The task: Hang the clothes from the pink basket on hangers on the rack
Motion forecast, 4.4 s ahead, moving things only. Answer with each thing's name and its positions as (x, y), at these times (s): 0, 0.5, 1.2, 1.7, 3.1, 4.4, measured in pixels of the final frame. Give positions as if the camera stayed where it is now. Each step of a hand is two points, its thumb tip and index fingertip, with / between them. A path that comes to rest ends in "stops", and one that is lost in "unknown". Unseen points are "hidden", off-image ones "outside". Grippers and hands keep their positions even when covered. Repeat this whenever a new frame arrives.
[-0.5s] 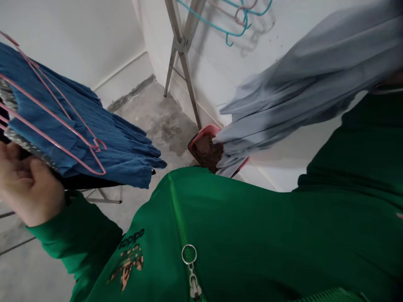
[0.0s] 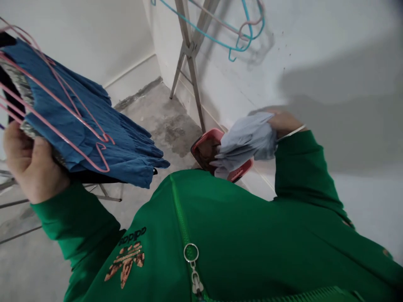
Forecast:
light gray garment: (246, 143) (182, 166) stops
blue garment: (88, 122) (88, 122) (88, 122) (88, 122) (103, 147) (161, 126)
black garment with patterned white trim: (28, 113) (3, 116) outside outside (30, 143) (56, 151)
bunch of pink hangers: (57, 109) (57, 109) (49, 104) (53, 103) (38, 83) (27, 88)
left hand: (48, 131)/(33, 123) (35, 145)/(26, 154) (69, 186)/(75, 194) (66, 181)/(70, 185) (77, 166)/(83, 174) (85, 172)/(74, 165)
right hand: (260, 119)/(256, 120) (202, 141)/(199, 140) (174, 151)/(171, 150) (169, 152)/(167, 151) (65, 140)/(67, 131) (186, 104)/(196, 111)

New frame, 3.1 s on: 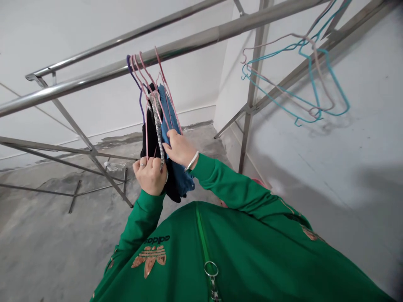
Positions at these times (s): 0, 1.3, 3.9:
blue garment: (176, 155) (219, 157) hidden
black garment with patterned white trim: (159, 138) (166, 149) hidden
bunch of pink hangers: (159, 105) (153, 106) (179, 123)
left hand: (162, 161)/(161, 168) (165, 167)/(163, 159) (198, 181)/(197, 169)
right hand: (164, 142)/(166, 137) (253, 149)/(259, 158) unknown

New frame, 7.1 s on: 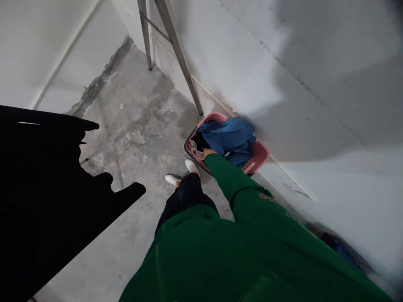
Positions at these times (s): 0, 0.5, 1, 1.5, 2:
black garment with patterned white trim: (200, 146) (207, 154) (216, 165) (155, 252) (155, 252)
black garment with metal buttons: (47, 197) (47, 197) (47, 197) (47, 197) (27, 198)

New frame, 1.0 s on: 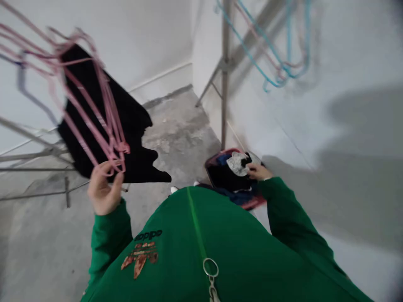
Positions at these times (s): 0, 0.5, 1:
black garment with patterned white trim: (233, 170) (201, 176) (201, 176)
black garment with metal buttons: (107, 122) (107, 122) (101, 143)
purple hanger: (28, 91) (28, 91) (41, 108)
left hand: (121, 173)/(115, 165) (72, 167)/(48, 151) (88, 156)/(90, 165)
right hand: (241, 167)/(243, 167) (170, 151)/(167, 150) (173, 158)/(174, 159)

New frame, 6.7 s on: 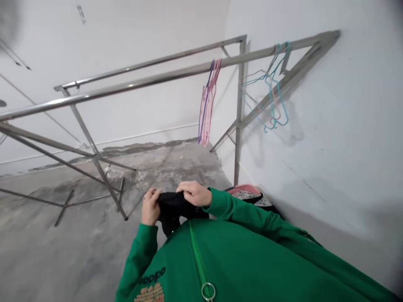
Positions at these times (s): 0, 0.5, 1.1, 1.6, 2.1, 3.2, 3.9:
black garment with metal buttons: (176, 210) (198, 198) (186, 197) (180, 202) (178, 207) (160, 202) (173, 195)
purple hanger: (205, 101) (205, 101) (208, 104) (200, 99) hidden (208, 197) (171, 197)
bunch of pink hangers: (208, 102) (208, 102) (218, 94) (212, 98) hidden (253, 125) (253, 125)
left hand: (155, 201)/(162, 191) (189, 195)/(190, 203) (186, 195)/(186, 203) (176, 201)/(177, 208) (176, 204)/(178, 211) (159, 177)/(161, 179) (137, 185)/(142, 180)
right hand: (186, 190)/(175, 193) (208, 137)/(206, 137) (209, 105)/(214, 106) (219, 87)/(219, 80) unknown

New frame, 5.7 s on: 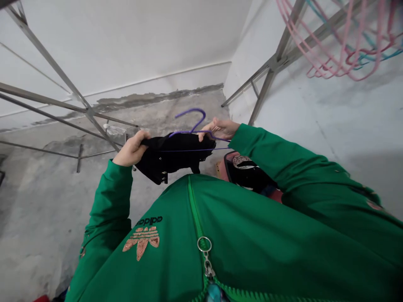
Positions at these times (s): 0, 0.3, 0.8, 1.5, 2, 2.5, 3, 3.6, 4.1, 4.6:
black garment with metal buttons: (176, 155) (178, 158) (181, 139) (180, 152) (174, 147) (174, 150) (186, 145) (190, 154) (188, 142) (180, 147)
purple hanger: (192, 137) (198, 145) (198, 133) (182, 131) (177, 132) (178, 126) (184, 123) (203, 135) (196, 130) (189, 133)
left hand: (145, 146)/(151, 141) (151, 154)/(158, 151) (148, 145)/(151, 139) (135, 135)/(144, 131) (127, 128)/(132, 125) (133, 133)/(133, 128) (155, 139)/(155, 139) (168, 149)/(160, 150) (161, 136)/(152, 145) (145, 133)/(138, 143)
right hand: (206, 123)/(202, 143) (188, 140)/(197, 134) (194, 108)/(192, 106) (192, 137)/(183, 133) (192, 135)/(178, 129) (191, 127)/(179, 123) (190, 123)/(181, 120) (202, 128)/(208, 131) (198, 111)/(200, 115) (221, 120)/(215, 115)

